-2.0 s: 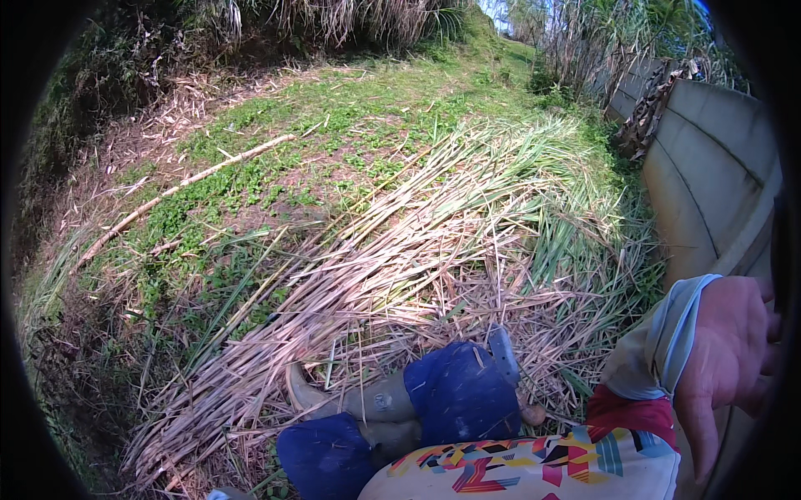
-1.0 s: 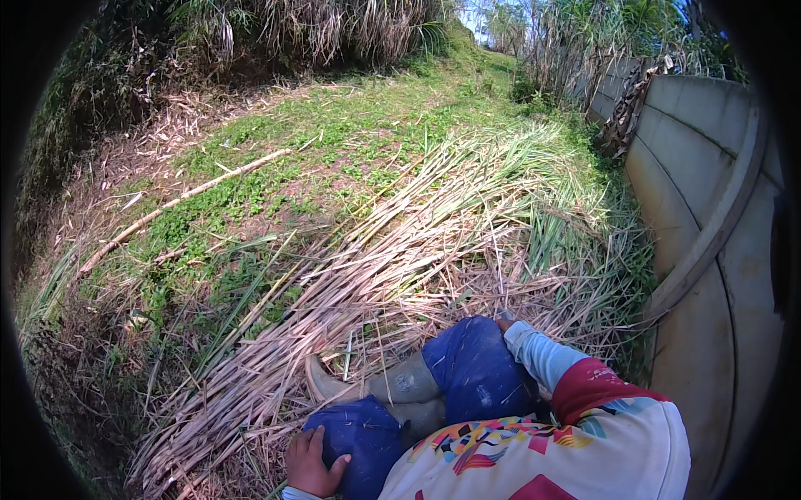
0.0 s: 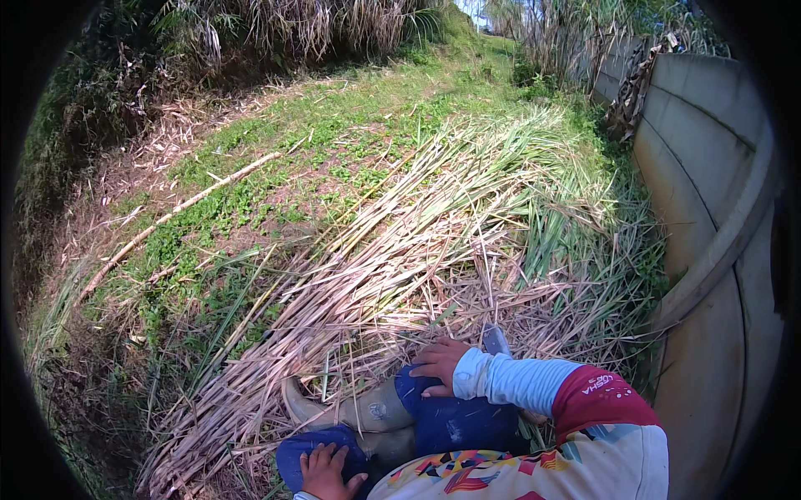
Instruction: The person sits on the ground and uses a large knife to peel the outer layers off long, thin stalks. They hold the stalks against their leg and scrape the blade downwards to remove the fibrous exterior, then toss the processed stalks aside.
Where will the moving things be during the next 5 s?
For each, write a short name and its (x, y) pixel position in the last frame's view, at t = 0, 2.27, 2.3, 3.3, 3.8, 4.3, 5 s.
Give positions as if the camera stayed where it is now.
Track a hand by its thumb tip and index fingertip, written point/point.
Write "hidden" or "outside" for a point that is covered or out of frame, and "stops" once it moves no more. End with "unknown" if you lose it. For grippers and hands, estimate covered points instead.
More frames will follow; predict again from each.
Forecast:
left hand: (361, 479)/(341, 448) (340, 489)/(312, 456) (323, 485)/(296, 456) (310, 497)/(284, 484) (314, 445)/(283, 415) (346, 422)/(330, 405) (255, 364)/(252, 361)
right hand: (435, 377)/(426, 352) (465, 412)/(470, 381) (464, 412)/(470, 381) (463, 413)/(469, 383) (467, 414)/(471, 385) (482, 401)/(483, 374) (478, 387)/(486, 359)

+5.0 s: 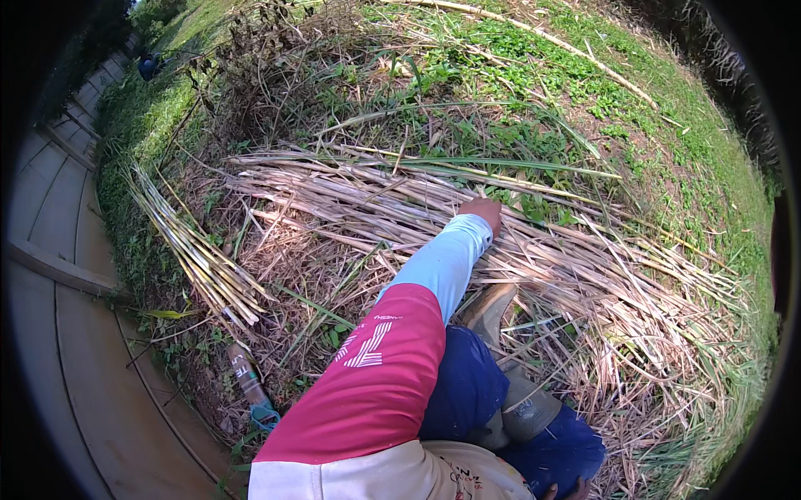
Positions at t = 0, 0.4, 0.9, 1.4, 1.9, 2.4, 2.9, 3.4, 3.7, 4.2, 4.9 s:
large knife with perforated blade and wooden handle: (576, 477) (576, 477) (576, 477) (576, 477) (576, 477) (576, 477) (561, 463) (573, 491) hidden (617, 470) hidden
long thin stalk with green leafy top: (482, 204) (483, 198) (646, 262) (647, 424) (656, 454) (615, 447) (604, 456) (612, 431) (604, 436) (602, 439) (592, 434)
left hand: (493, 223)/(492, 215) (485, 217)/(480, 205) (441, 146)/(425, 127) (355, 383)/(356, 367) (380, 377)/(386, 362) (499, 420)/(508, 413) (517, 418)/(538, 416) (547, 370)/(563, 366) (548, 381)/(560, 374) (547, 394)/(560, 385) (505, 387)/(530, 377)
right hand: (558, 480)/(586, 476) (550, 484)/(582, 479) (542, 482)/(570, 478) (640, 400)/(630, 378) (616, 464)/(626, 445) (566, 465)/(581, 453) (516, 483)/(531, 484) (529, 497)/(536, 496) outside (589, 475)/(590, 484) unknown

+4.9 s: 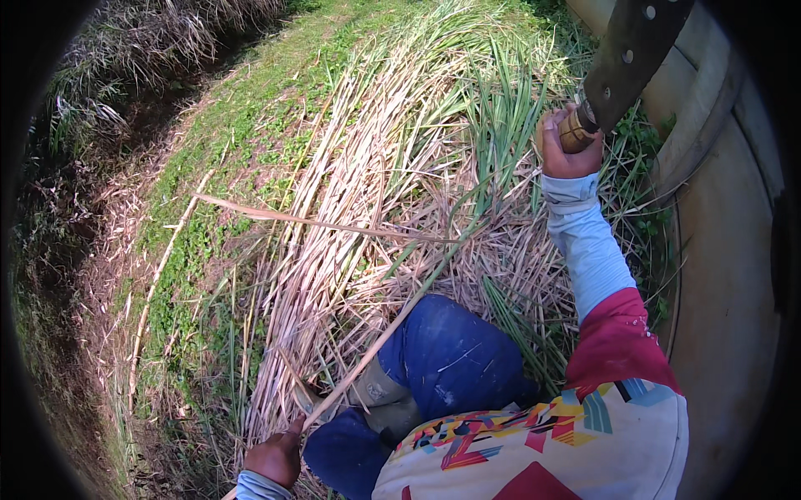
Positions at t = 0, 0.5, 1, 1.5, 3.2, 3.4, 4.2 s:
large knife with perforated blade and wooden handle: (618, 72) (512, 218) (522, 245) (505, 234) hidden (508, 262) (508, 262)
long thin stalk with green leafy top: (398, 320) (378, 335) (346, 346) (317, 320) hidden hidden (408, 325)
left hand: (295, 445)/(297, 424) (265, 461)/(270, 442) (246, 486)/(245, 488) outside (333, 461)/(312, 435) (336, 447)/(315, 415) (370, 428)/(350, 405)
right hand: (542, 136)/(557, 123) (512, 265)/(519, 256) (511, 264)/(526, 253) (487, 269)/(503, 244) unknown

